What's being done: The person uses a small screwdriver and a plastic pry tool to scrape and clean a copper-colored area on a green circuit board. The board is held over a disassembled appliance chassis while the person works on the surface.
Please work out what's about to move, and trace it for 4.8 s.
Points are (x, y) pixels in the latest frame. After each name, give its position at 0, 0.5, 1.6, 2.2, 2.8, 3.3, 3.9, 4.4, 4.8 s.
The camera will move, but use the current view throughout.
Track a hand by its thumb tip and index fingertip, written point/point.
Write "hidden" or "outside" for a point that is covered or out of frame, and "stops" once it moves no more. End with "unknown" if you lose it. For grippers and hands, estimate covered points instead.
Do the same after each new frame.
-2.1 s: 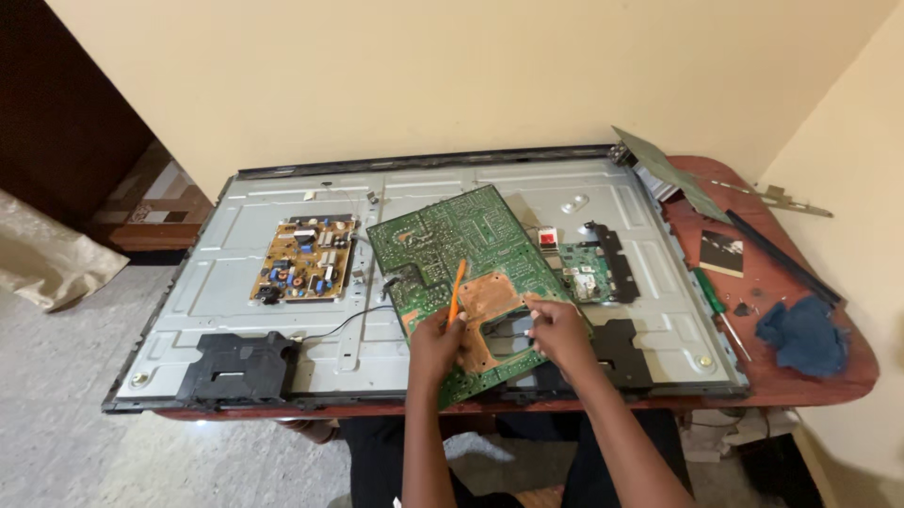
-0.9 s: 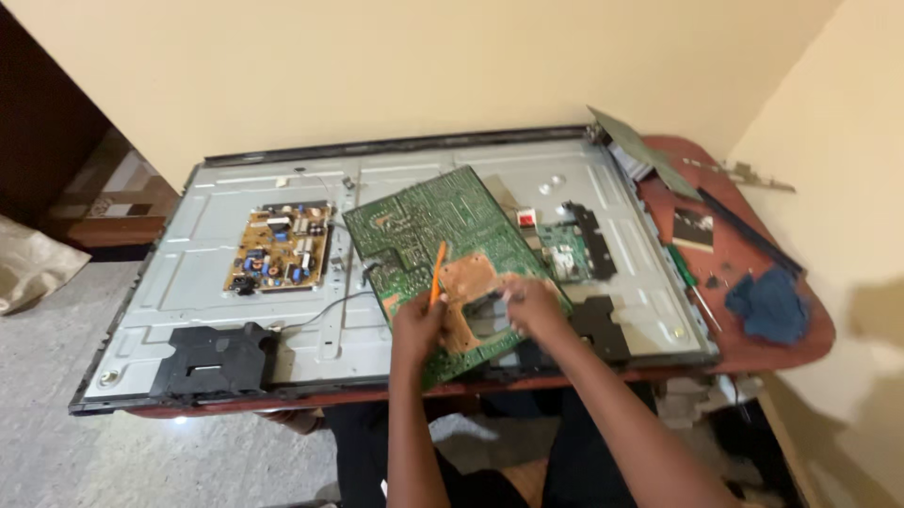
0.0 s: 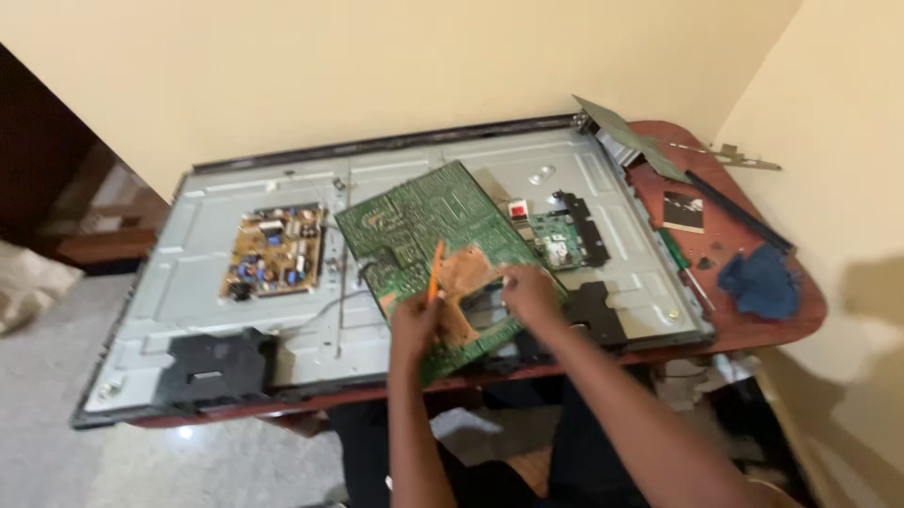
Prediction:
orange toothbrush: (435, 272) (427, 283) (382, 287) (395, 287) (384, 277) (386, 284) (385, 283) (395, 271) (377, 275)
left hand: (442, 298)/(444, 309) (436, 294)/(434, 299) (431, 305)/(404, 327) (432, 307)/(404, 324) (432, 305)/(404, 323) (430, 300)/(402, 320) (427, 300)/(400, 320) (431, 308)/(404, 326) (399, 311)/(379, 311)
right hand: (498, 306)/(493, 286) (496, 313)/(490, 293) (487, 312)/(481, 292) (476, 311)/(477, 306) (458, 314)/(465, 311) (465, 302)/(472, 303) (493, 290)/(494, 283) (496, 297)/(497, 301) (511, 294)/(501, 267)

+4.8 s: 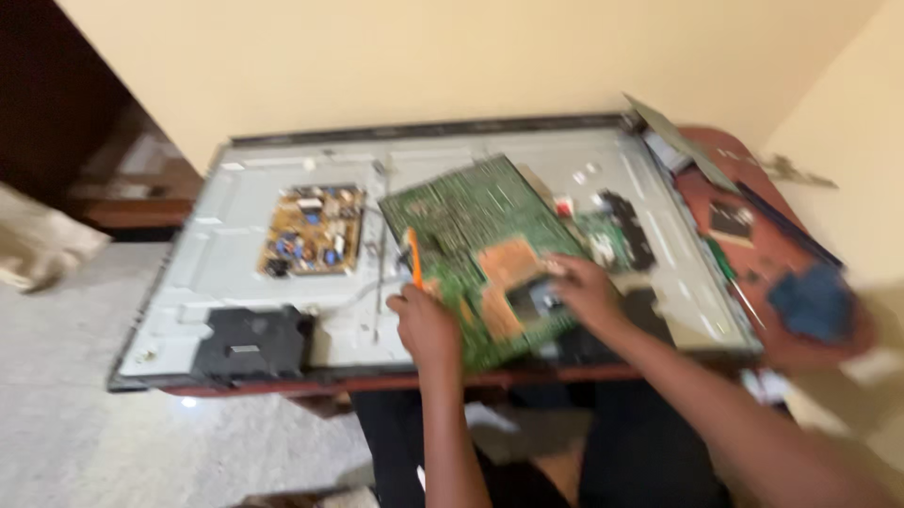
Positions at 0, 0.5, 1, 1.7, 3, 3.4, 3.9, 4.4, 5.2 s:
large green circuit board: (492, 258) (498, 241) (502, 246) (499, 247) (504, 245) (501, 247) (497, 249) (489, 257) (482, 247)
orange toothbrush: (415, 260) (462, 290) (552, 280) (471, 321) (501, 290) (538, 280) (494, 318) (604, 283) (579, 297)
small metal scraping tool: (542, 279) (596, 238) (601, 242) (595, 246) (595, 250) (593, 251) (592, 255) (580, 273) (583, 260)
left hand: (434, 298)/(413, 296) (461, 338)/(448, 316) (551, 324)/(531, 296) (480, 365)/(458, 341) (508, 331)/(489, 310) (545, 321)/(527, 298) (494, 368)/(481, 338) (574, 330)/(566, 302) (571, 338)/(558, 309)
right hand: (548, 291)/(540, 263) (601, 257)/(598, 232) (604, 259)/(601, 234) (597, 259)/(593, 235) (598, 261)/(593, 237) (597, 262)/(592, 237) (598, 265)/(592, 237) (578, 282)/(569, 269) (602, 279)/(574, 262)

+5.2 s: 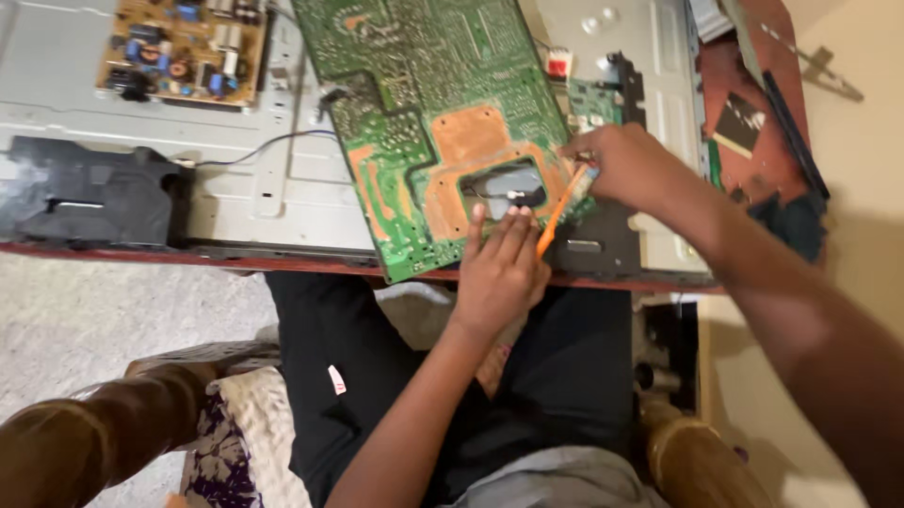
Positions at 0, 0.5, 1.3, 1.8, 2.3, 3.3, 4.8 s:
orange toothbrush: (561, 210) (556, 215) (590, 241) (605, 246) (600, 231) (588, 231) (590, 233)
small metal scraping tool: (576, 157) (573, 168) (612, 175) (593, 155) (580, 153) hidden (590, 162)
left hand: (536, 260)/(530, 222) (530, 256)/(529, 220) (525, 260)/(550, 217) (551, 255)/(566, 217) stops
right hand: (593, 187)/(564, 157) (598, 183)/(565, 162) (649, 210)/(616, 171) (614, 180)/(584, 154) (601, 170)/(583, 145) (592, 189)/(574, 160) (583, 168)/(569, 149)

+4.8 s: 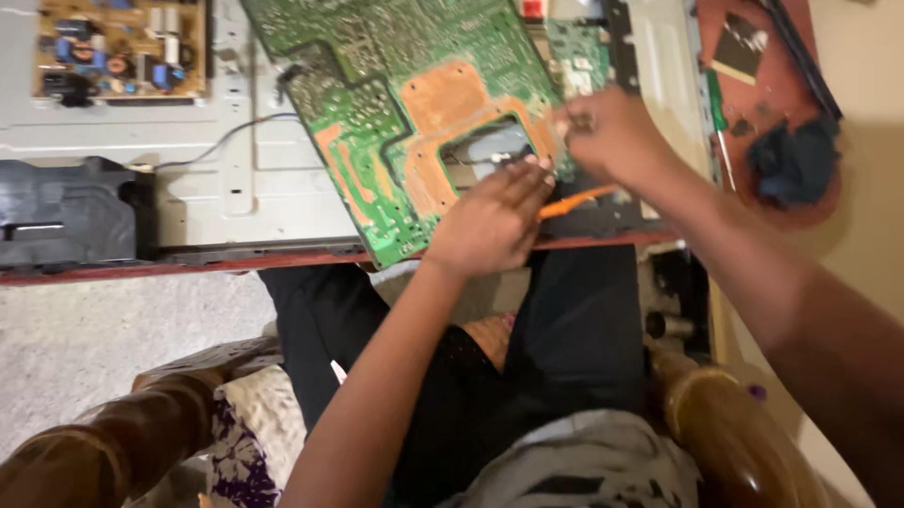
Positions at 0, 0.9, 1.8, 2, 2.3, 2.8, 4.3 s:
orange toothbrush: (576, 200) (569, 208) (564, 206) (559, 205) (572, 208) (587, 206) (569, 201)
small metal scraping tool: (568, 123) (556, 126) (552, 121) (531, 135) (549, 106) (562, 116) (545, 123)
right hand: (561, 130)/(544, 111) (555, 135)/(544, 117) (548, 144)/(536, 118) (543, 150)/(530, 135) (564, 132)/(552, 108) (583, 123)/(557, 103) (535, 149)/(539, 107)

